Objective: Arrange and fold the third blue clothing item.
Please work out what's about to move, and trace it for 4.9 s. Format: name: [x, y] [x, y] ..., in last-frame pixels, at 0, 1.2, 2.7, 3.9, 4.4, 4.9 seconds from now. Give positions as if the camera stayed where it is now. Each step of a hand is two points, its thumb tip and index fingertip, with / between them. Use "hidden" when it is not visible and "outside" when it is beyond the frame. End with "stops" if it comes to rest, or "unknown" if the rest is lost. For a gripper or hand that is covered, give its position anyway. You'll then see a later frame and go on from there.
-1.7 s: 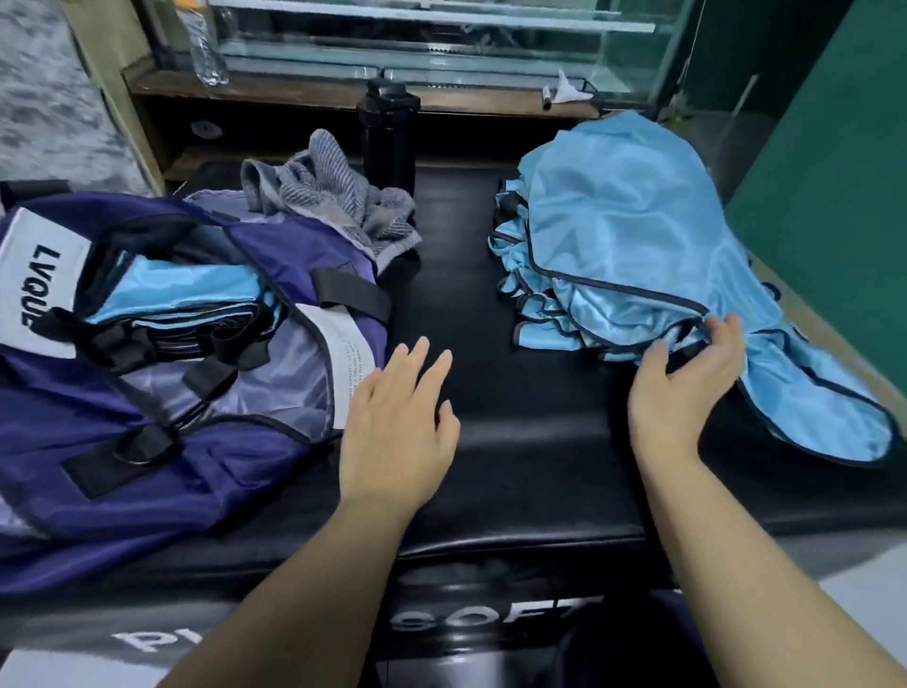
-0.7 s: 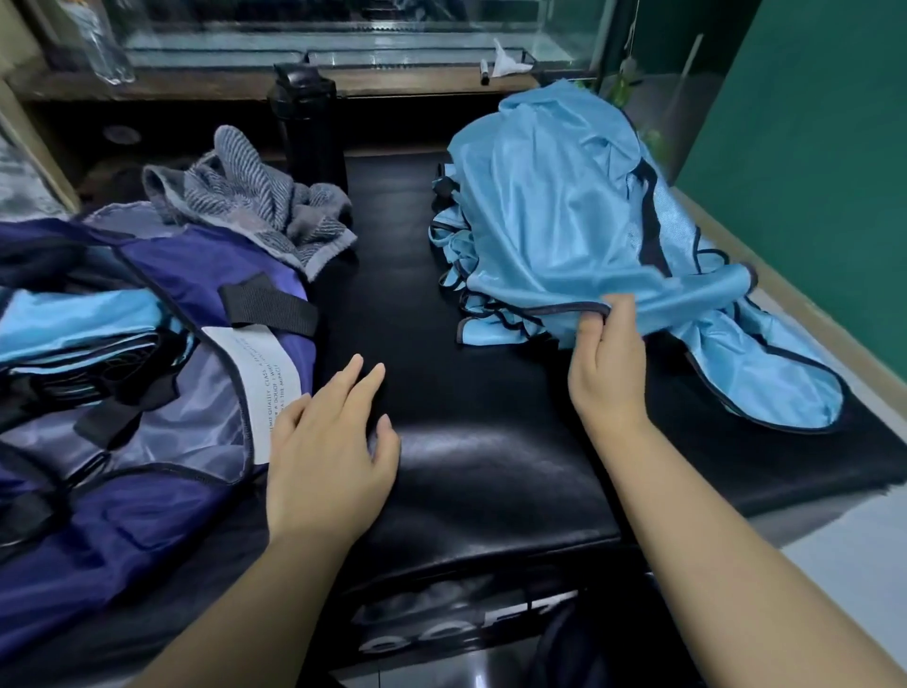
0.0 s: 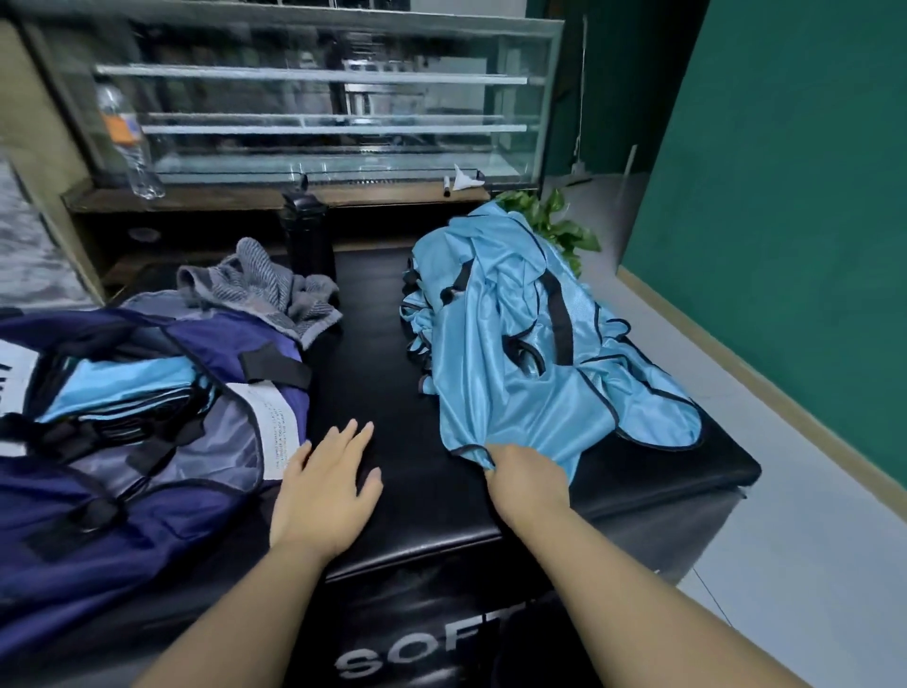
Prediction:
light blue sports vest with black trim: [513, 348] [501, 559] outside hidden outside hidden
left hand: [380, 464]/[370, 417] [415, 537]/[430, 545] [366, 514]/[403, 538] unknown
right hand: [496, 457]/[488, 456] [461, 499]/[435, 474] [525, 610]/[533, 536] unknown

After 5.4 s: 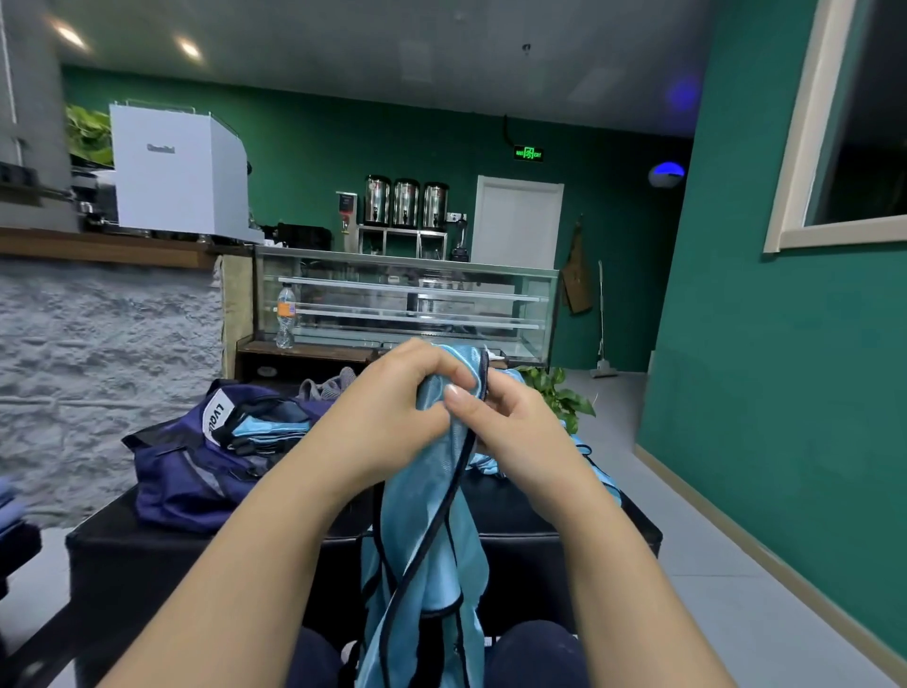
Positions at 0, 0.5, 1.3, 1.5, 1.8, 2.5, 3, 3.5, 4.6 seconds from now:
light blue sports vest with black trim: [428, 532] [455, 530] [437, 535] [436, 535] [432, 549] [410, 594] [419, 603] [457, 586] [410, 530]
left hand: [444, 398]/[473, 385] [465, 409]/[444, 451] [441, 357]/[431, 367] [428, 354]/[400, 325] [414, 355]/[419, 362] [446, 335]/[402, 371] [437, 361]/[426, 366] [424, 373]/[403, 363] [398, 382]/[417, 382]
right hand: [443, 385]/[441, 400] [514, 367]/[489, 404] [482, 375]/[475, 378] [485, 379]/[508, 374] [485, 382]/[476, 380] [424, 427]/[430, 385] [449, 480]/[444, 467] [543, 483]/[528, 475] [506, 464]/[503, 463]

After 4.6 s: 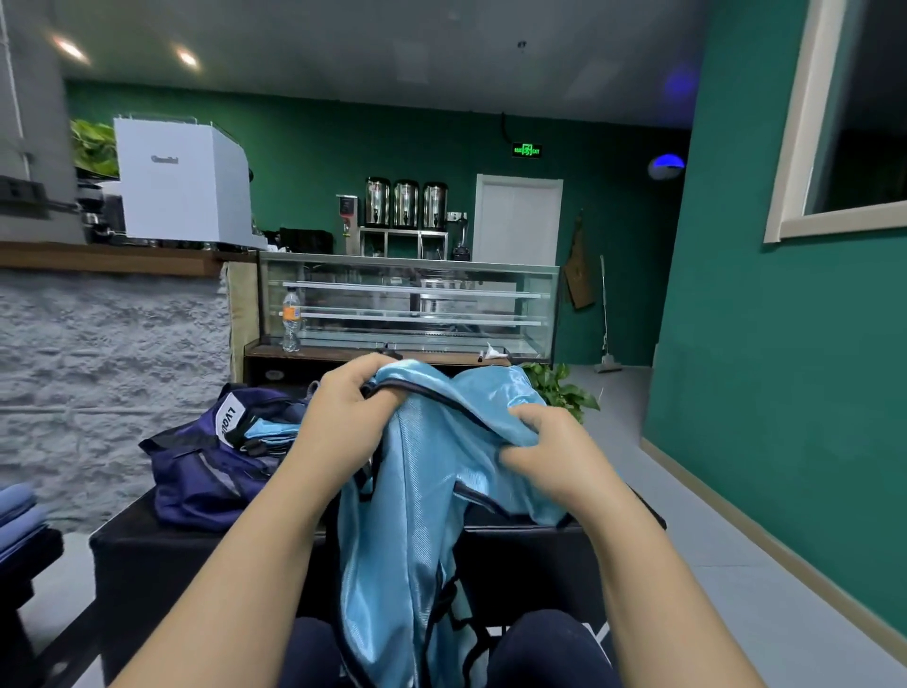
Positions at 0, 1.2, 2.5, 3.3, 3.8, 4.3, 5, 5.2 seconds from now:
light blue sports vest with black trim: [418, 518] [458, 535] [442, 540] [426, 567] [433, 551] [461, 555] [437, 548] [434, 550]
left hand: [403, 379]/[420, 379] [490, 408]/[507, 448] [424, 379]/[427, 396] [435, 351]/[461, 341] [428, 352]/[455, 364] [484, 434]/[505, 412] [478, 382]/[474, 384] [474, 381]/[463, 385]
right hand: [507, 454]/[504, 453] [511, 425]/[504, 334] [501, 388]/[497, 386] [378, 458]/[395, 427] [476, 392]/[457, 400] [510, 391]/[482, 391] [483, 385]/[473, 354] [475, 386]/[453, 370]

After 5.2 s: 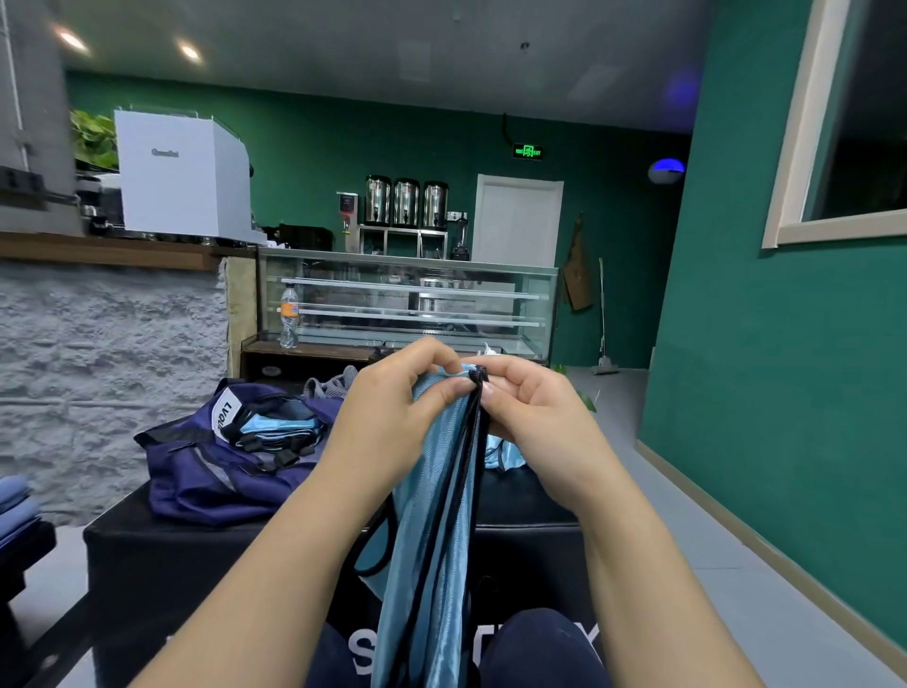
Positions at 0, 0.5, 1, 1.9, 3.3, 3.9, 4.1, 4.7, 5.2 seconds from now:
light blue sports vest with black trim: [429, 546] [434, 541] [450, 530] [452, 419] [437, 441] [458, 459] [457, 487] [436, 454] [429, 445]
left hand: [472, 379]/[460, 383] [482, 384]/[439, 401] [452, 393]/[426, 404] [451, 199]/[415, 214] [420, 326]/[398, 332] [421, 360]/[416, 355] [417, 401]/[414, 386] [387, 408]/[383, 397] [392, 415]/[404, 402]
right hand: [473, 384]/[451, 368] [470, 382]/[465, 365] [502, 368]/[491, 361] [494, 190]/[498, 194] [565, 180]/[559, 197] [555, 232]/[547, 246] [533, 279]/[528, 290] [482, 320]/[484, 333] [462, 338]/[467, 346]

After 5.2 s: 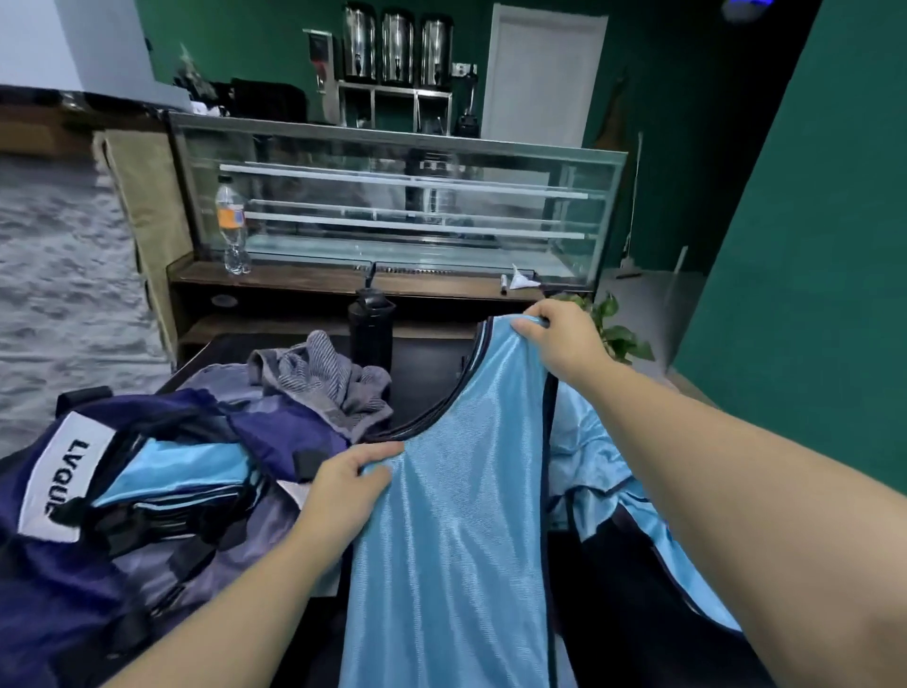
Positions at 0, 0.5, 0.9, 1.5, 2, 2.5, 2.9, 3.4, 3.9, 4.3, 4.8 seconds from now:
light blue sports vest with black trim: [456, 539] [453, 592] [449, 632] [447, 631] [454, 658] outside outside [449, 658] [447, 632] outside outside
left hand: [386, 468]/[407, 446] [371, 525]/[392, 489] [378, 525]/[393, 491] [380, 521]/[392, 492] [411, 512]/[404, 517] [375, 471]/[398, 477] [356, 483]/[373, 508] [363, 460]/[352, 474] [367, 445]/[385, 440] [354, 644]/[379, 632] [372, 501]/[381, 500]
right hand: [514, 316]/[522, 332] [482, 408]/[490, 412] [461, 608]/[452, 570] [495, 504]/[521, 503] [506, 509]/[532, 517] [565, 478]/[576, 498] [565, 510]/[584, 538] [532, 485]/[548, 495] [527, 458]/[529, 457] [558, 608]/[541, 588] [553, 508]/[558, 511]

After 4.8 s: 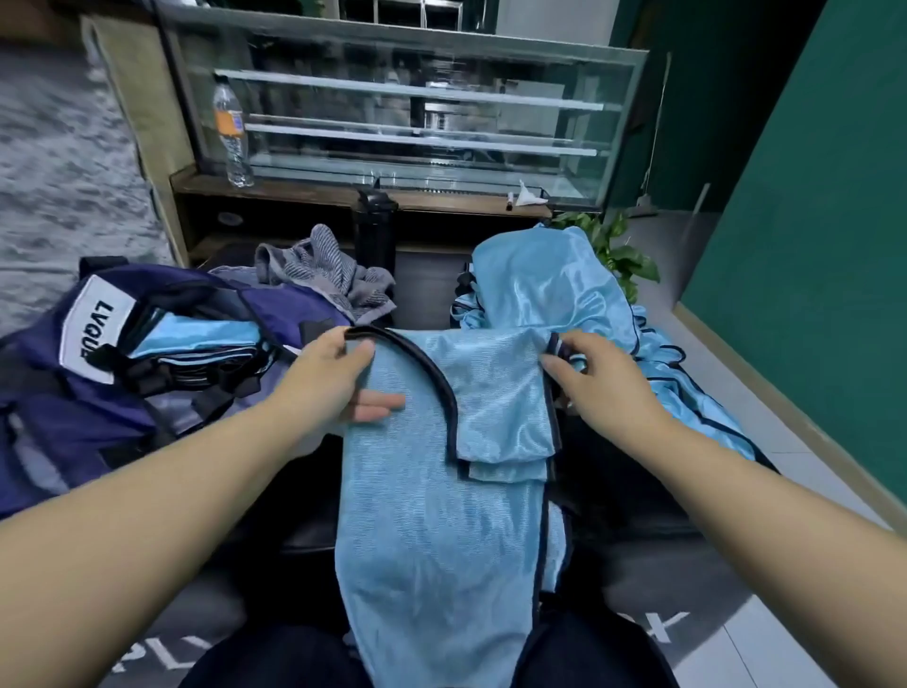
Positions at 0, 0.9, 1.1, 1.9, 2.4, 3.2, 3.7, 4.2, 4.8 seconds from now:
light blue sports vest with black trim: [446, 496] [446, 434] [444, 453] [455, 495] [456, 489] [455, 495] [449, 494] [464, 490] [468, 489]
left hand: [373, 344]/[381, 343] [378, 264]/[393, 270] [369, 302]/[378, 298] [493, 461]/[498, 407] [487, 447]/[480, 421] [483, 449]/[490, 426] [485, 451]/[496, 425] [485, 458]/[504, 427] [480, 460]/[500, 430]
right hand: [541, 353]/[545, 356] [522, 284]/[525, 290] [516, 310]/[514, 308] [524, 478]/[524, 448] [525, 452]/[505, 436] [523, 463]/[515, 422] [514, 457]/[514, 447] [569, 438]/[549, 415] [568, 464]/[578, 463]

